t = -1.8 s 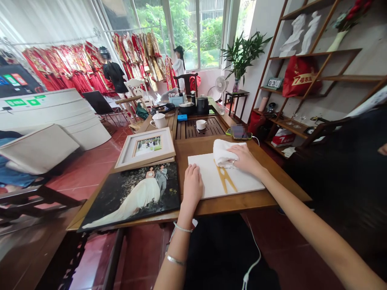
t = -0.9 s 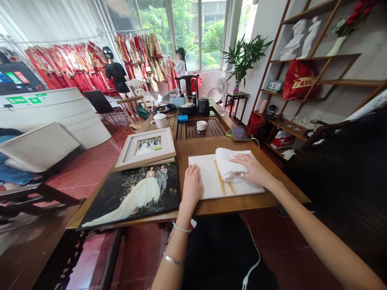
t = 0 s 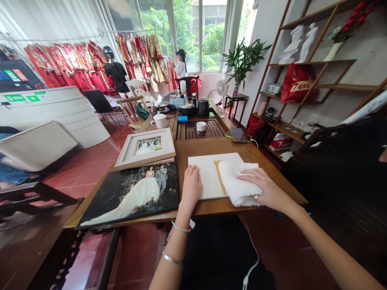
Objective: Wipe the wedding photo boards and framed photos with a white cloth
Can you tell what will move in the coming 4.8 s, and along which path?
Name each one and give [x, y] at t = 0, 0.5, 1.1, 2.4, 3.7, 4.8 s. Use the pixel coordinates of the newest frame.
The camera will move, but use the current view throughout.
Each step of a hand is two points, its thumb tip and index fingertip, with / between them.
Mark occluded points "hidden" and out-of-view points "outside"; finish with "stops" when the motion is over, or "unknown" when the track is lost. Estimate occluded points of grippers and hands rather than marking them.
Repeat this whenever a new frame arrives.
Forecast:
white cloth: [238, 183] [224, 154] [233, 184] [223, 182] [214, 174] [214, 194]
right hand: [251, 191]/[237, 180] [230, 161]/[224, 155] [246, 193]/[232, 182] [235, 188]/[222, 180] [226, 181]/[214, 171] [226, 205]/[209, 192]

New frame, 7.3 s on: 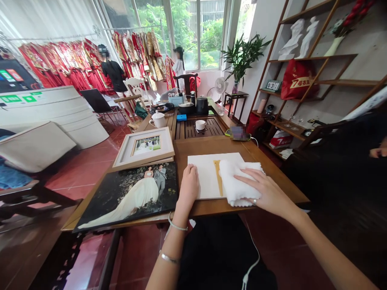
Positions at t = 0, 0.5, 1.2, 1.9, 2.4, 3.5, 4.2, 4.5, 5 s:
white cloth: [239, 182] [228, 153] [238, 172] [225, 180] [218, 161] [211, 166] [208, 163] [214, 181] [207, 190]
left hand: [195, 173]/[199, 169] [196, 173]/[199, 169] [196, 173]/[199, 169] [196, 173]/[199, 168] [196, 173]/[200, 169] [196, 173]/[200, 169] [196, 172]/[200, 169] [191, 175]/[200, 172] [194, 164]/[198, 172]
right hand: [242, 198]/[234, 179] [225, 161]/[224, 152] [241, 181]/[235, 168] [233, 191]/[222, 179] [223, 169]/[216, 157] [216, 176]/[206, 159] [221, 169]/[204, 164] [229, 192]/[208, 184] [221, 204]/[197, 196]

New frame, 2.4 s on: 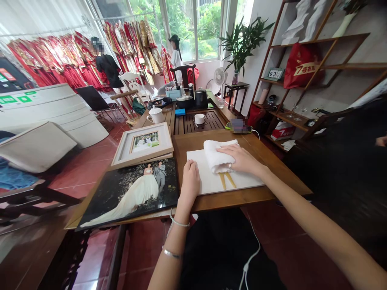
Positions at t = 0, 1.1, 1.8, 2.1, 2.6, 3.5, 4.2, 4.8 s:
white cloth: [218, 155] [211, 161] [208, 158] [215, 176] [207, 185] [229, 153] [245, 176] [228, 149]
left hand: [196, 168]/[200, 164] [197, 168]/[200, 164] [196, 168]/[200, 164] [191, 170]/[201, 167] [194, 159]/[198, 168] [197, 169]/[200, 164] stops
right hand: [223, 164]/[216, 152] [217, 170]/[206, 154] [221, 164]/[204, 159] [230, 186]/[208, 179] [222, 199]/[197, 191] [237, 160]/[227, 150] [260, 185]/[241, 174] [231, 153]/[226, 147]

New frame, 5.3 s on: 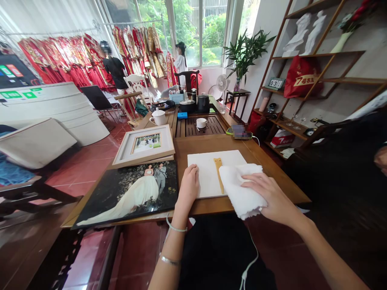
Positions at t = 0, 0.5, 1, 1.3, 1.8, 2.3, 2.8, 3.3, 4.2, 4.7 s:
white cloth: [242, 189] [225, 153] [227, 178] [236, 184] [218, 159] [223, 180] [217, 165] [215, 164] [210, 161] [215, 176]
right hand: [258, 201]/[240, 188] [229, 158]/[222, 149] [243, 189]/[220, 177] [254, 194]/[229, 183] [223, 166]/[214, 156] [239, 193]/[217, 179] [224, 174]/[216, 160] [229, 175]/[213, 163] [222, 170]/[203, 159] [234, 182]/[210, 171]

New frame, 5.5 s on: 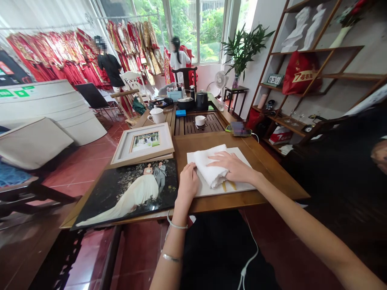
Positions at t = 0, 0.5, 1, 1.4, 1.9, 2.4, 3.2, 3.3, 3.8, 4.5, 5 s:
white cloth: [210, 165] [224, 193] [236, 164] [232, 159] [241, 174] [232, 158] [234, 158] [233, 155] [240, 179] [229, 163] [230, 174]
left hand: [193, 169]/[200, 166] [196, 165]/[201, 168] [202, 173]/[201, 166] stops
right hand: [226, 172]/[206, 167] [244, 201]/[216, 199] [249, 173]/[231, 163] [243, 168]/[227, 158] [256, 188]/[234, 170] [230, 174]/[226, 158] [230, 167]/[227, 158] [228, 162]/[226, 154] [239, 197]/[233, 178] [226, 177]/[222, 164] [230, 187]/[223, 173]

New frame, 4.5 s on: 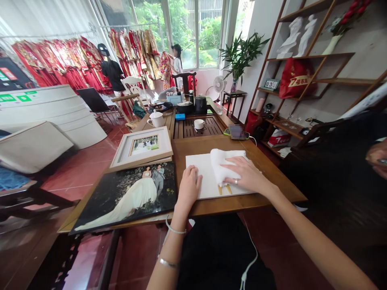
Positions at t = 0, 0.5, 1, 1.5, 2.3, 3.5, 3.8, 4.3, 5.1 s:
white cloth: [227, 166] [228, 177] [215, 164] [223, 175] [220, 179] [207, 182] [223, 190] [232, 162] [242, 183]
left hand: [200, 176]/[200, 171] [200, 176]/[200, 172] [200, 176]/[201, 171] [200, 176]/[201, 171] [200, 176]/[201, 171] [188, 166]/[190, 163] [197, 173]/[200, 169] stops
right hand: [224, 180]/[220, 167] [228, 190]/[221, 176] [214, 179]/[210, 166] [223, 189]/[217, 175] [223, 193]/[214, 177] [217, 191]/[201, 183] [233, 198]/[219, 189] [239, 170]/[231, 161] [249, 196]/[240, 183]

